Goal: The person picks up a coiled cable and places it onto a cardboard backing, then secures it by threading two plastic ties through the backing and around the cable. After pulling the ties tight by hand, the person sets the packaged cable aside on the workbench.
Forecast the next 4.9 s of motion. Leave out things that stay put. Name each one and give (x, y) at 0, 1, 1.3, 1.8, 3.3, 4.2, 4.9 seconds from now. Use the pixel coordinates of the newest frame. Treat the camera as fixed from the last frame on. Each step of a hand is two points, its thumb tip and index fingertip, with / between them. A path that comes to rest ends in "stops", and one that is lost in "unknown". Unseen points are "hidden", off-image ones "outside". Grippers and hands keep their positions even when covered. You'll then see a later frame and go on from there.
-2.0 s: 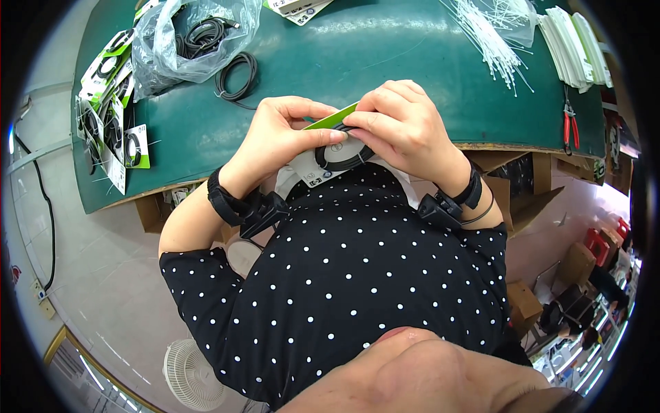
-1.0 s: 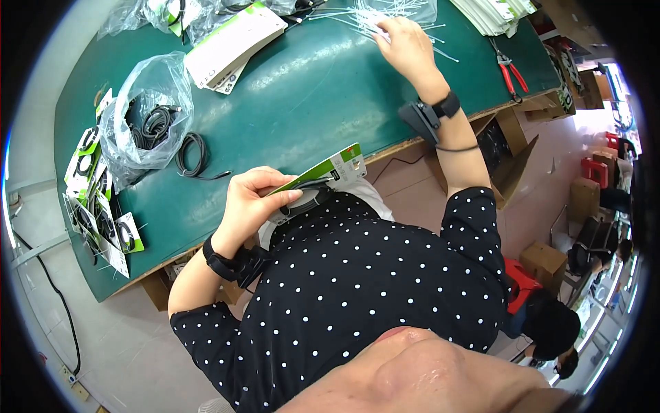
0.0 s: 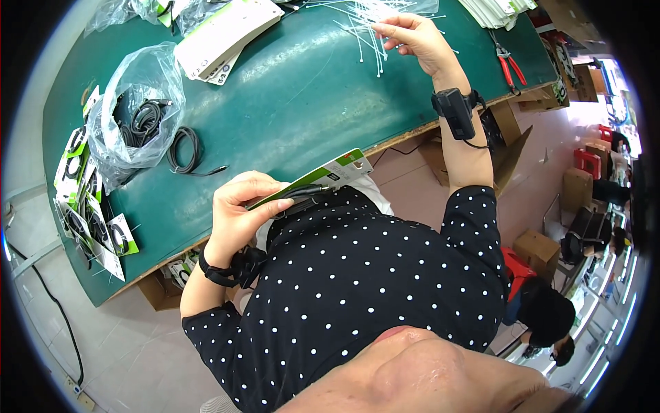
green and white cardboard backing: (315, 179) (310, 188) (310, 189) (325, 192) (302, 168) (240, 152) (254, 161)
coiled black cable: (302, 197) (300, 202) (300, 202) (319, 213) (292, 192) hidden hidden
white plastic zip tie: hidden (369, 32) (371, 30) (304, 160) (281, 177) (256, 175) (282, 208)
left hand: (288, 204)/(286, 185) (288, 210)/(288, 193) (287, 209)/(287, 192) (291, 219)/(291, 204) (274, 195)/(265, 178) (242, 189)/(244, 178) (250, 199)/(250, 196)
right hand: (378, 28)/(377, 28) (375, 31)/(373, 30) (378, 31)/(379, 28) (321, 141)/(306, 141) (301, 142)/(294, 137) (263, 178)/(262, 171) (305, 215)/(303, 211)

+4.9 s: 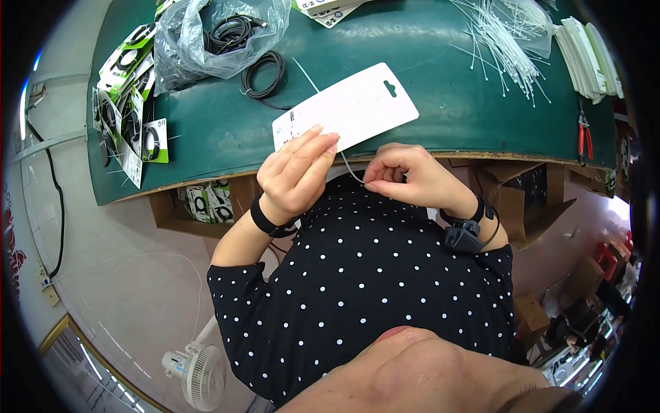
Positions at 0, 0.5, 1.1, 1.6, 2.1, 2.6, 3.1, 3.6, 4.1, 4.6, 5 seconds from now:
green and white cardboard backing: (345, 113) (349, 115) (349, 109) (359, 105) (368, 144) (373, 150) stops
coiled black cable: hidden hidden hidden (352, 131) (371, 151) (377, 155) stops
white plastic zip tie: (352, 171) (342, 179) (339, 169) (347, 149) (361, 109) (365, 117) (369, 122) stops
left hand: (324, 149)/(327, 146) (324, 152)/(329, 151) (320, 144)/(325, 141) (329, 134)/(325, 126) (354, 131)/(356, 123) (358, 134)/(365, 128) (359, 132)/(367, 128) (362, 132)/(370, 128) (361, 132)/(363, 126) (365, 133)/(362, 123) (366, 135)/(364, 125)
right hand: (373, 188)/(372, 182) (357, 202)/(354, 197) (357, 193)/(356, 187) (368, 166)/(365, 158) (372, 120)/(372, 114) (377, 122)/(377, 116) (379, 127)/(378, 122) (383, 128)/(382, 124) (383, 132)/(381, 129) (382, 133)/(380, 130) (386, 133)/(386, 127)

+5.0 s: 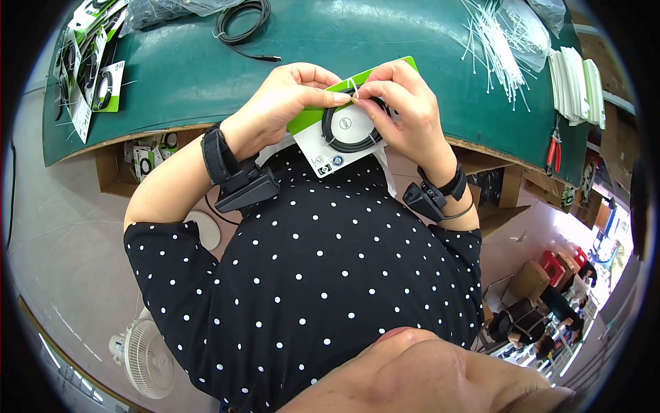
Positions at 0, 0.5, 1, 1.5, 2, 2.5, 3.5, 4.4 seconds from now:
green and white cardboard backing: (353, 116) (352, 115) (369, 101) (375, 105) (364, 98) stops
coiled black cable: (353, 121) (351, 121) (354, 115) (352, 120) (355, 106) (357, 105) stops
white plastic zip tie: (354, 87) (350, 88) (343, 77) (334, 86) (349, 72) (353, 75) (359, 77) (354, 73)
left hand: (343, 98)/(341, 88) (339, 96)/(340, 88) (333, 90)/(333, 75) (325, 97)/(329, 78) (337, 84)/(336, 72) (342, 82)/(341, 71) (351, 81)/(347, 69) (345, 78)/(344, 67)
right hand: (366, 99)/(368, 92) (362, 99)/(365, 92) (457, 70)/(461, 59) (378, 109)/(370, 80) (413, 77)/(419, 63) (367, 91)/(370, 83) (374, 91)/(373, 84) (375, 86)/(376, 78)

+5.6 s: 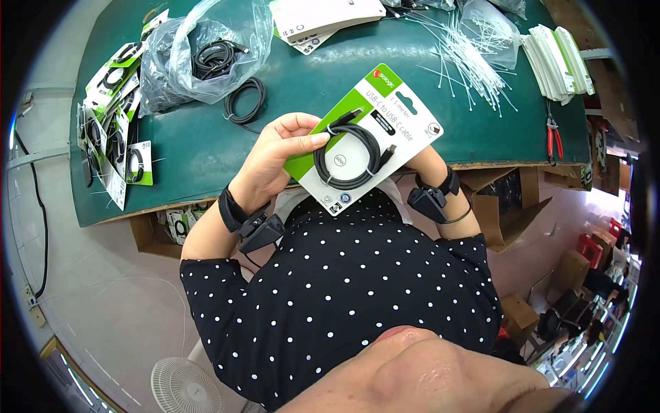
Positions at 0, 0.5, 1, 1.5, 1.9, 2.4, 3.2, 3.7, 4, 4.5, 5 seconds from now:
green and white cardboard backing: (361, 140) (350, 136) (334, 116) (334, 133) (332, 127) (330, 126) (324, 123) (325, 112) (325, 105) (314, 106) (315, 115)
coiled black cable: (346, 156) (341, 144) (332, 123) (336, 142) (332, 137) (332, 134) (329, 137) (331, 126) (332, 123) (319, 125) (325, 140)
white plastic zip tie: (331, 130) (324, 122) (309, 112) (312, 135) (308, 132) (308, 133) (301, 134) (303, 126) (304, 124) hidden hidden
left hand: (322, 139)/(322, 125) (315, 128)/(317, 119) (308, 122)/(304, 112) (325, 138)/(322, 116) (321, 136)/(317, 113) (320, 135)/(318, 117) (315, 137)/(311, 117) (319, 128)/(312, 106) (327, 142)/(329, 128) (311, 143)/(311, 131) (319, 153)/(320, 135)
right hand: (366, 143)/(360, 115) (352, 136)/(349, 111) (344, 102)/(346, 89) (339, 121)/(338, 112) (343, 123)/(337, 107) (359, 159)/(353, 144) (351, 120)/(356, 107) (345, 132)/(343, 124) (349, 123)/(349, 113) (378, 103)/(373, 106) (441, 65)/(441, 62)

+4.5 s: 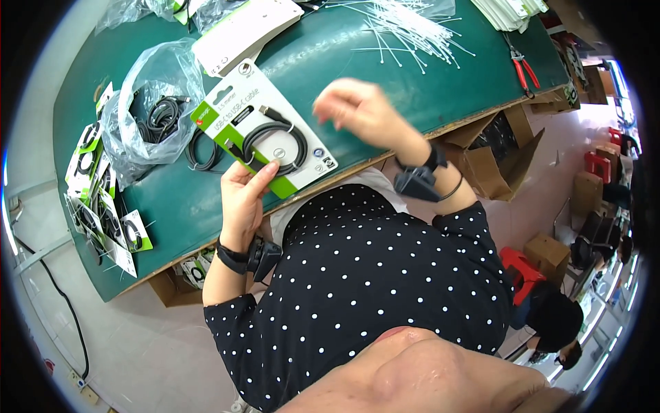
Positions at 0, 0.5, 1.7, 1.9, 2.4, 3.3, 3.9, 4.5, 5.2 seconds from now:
green and white cardboard backing: (263, 131) (266, 140) (328, 259) (328, 260) (317, 253) (250, 130) (265, 126) (240, 117) (340, 206)
coiled black cable: (274, 148) (284, 161) hidden hidden hidden (258, 131) (275, 130) (252, 125) hidden
white plastic zip tie: hidden hidden (286, 232) (286, 232) (271, 194) (237, 149) (254, 146) (231, 143) (278, 202)
white plastic zip tie: hidden (375, 32) (321, 172) (320, 174) (318, 181) (312, 167) (320, 171) (285, 165) hidden
left hand: (272, 168)/(269, 156) (283, 176)/(278, 158) (310, 240)/(308, 224) (311, 241)/(309, 225) (306, 226)/(304, 203) (254, 150)/(259, 140) (272, 147)/(275, 137) (252, 145)/(250, 132) (293, 200)/(289, 187)
right hand: (319, 107)/(318, 110) (378, 39)/(377, 36) (334, 155)/(327, 154) (329, 162)/(325, 162) (332, 171)/(324, 169) (314, 138)/(307, 122) (308, 143)/(297, 136) (319, 194)/(313, 190) (325, 194)/(312, 186)

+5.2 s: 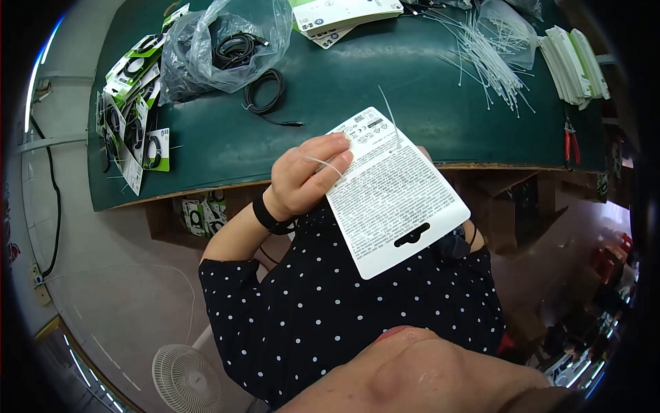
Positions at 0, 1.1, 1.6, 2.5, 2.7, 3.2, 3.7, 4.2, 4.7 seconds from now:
green and white cardboard backing: (386, 191) (338, 93) (351, 107) (357, 106) (358, 108) (357, 106) (359, 106) (354, 100) (351, 103)
coiled black cable: hidden (349, 106) (355, 110) (360, 109) (361, 109) (361, 107) (362, 107) (355, 99) (352, 101)
white plastic zip tie: (329, 165) (318, 108) (328, 106) (334, 100) (334, 101) (334, 99) (336, 99) (324, 93) (323, 94)
white plastic zip tie: hidden (372, 144) (372, 129) (365, 132) (364, 135) (369, 137) (369, 133) (360, 124) (349, 126)
left hand: (342, 169)/(347, 154) (337, 120)/(336, 112) (344, 114)/(348, 114) (337, 105)/(350, 111) (338, 103)/(352, 110) (339, 101)/(354, 110) (342, 102)/(356, 108) (327, 98)/(347, 104) (323, 97)/(344, 105)
right hand: (375, 175)/(363, 165) (377, 161)/(373, 156) (379, 129)/(377, 123) (369, 134)/(372, 131) (368, 137)/(372, 133) (376, 142)/(376, 142) (375, 140)/(376, 137) (378, 135)/(377, 118) (365, 142)/(363, 125)

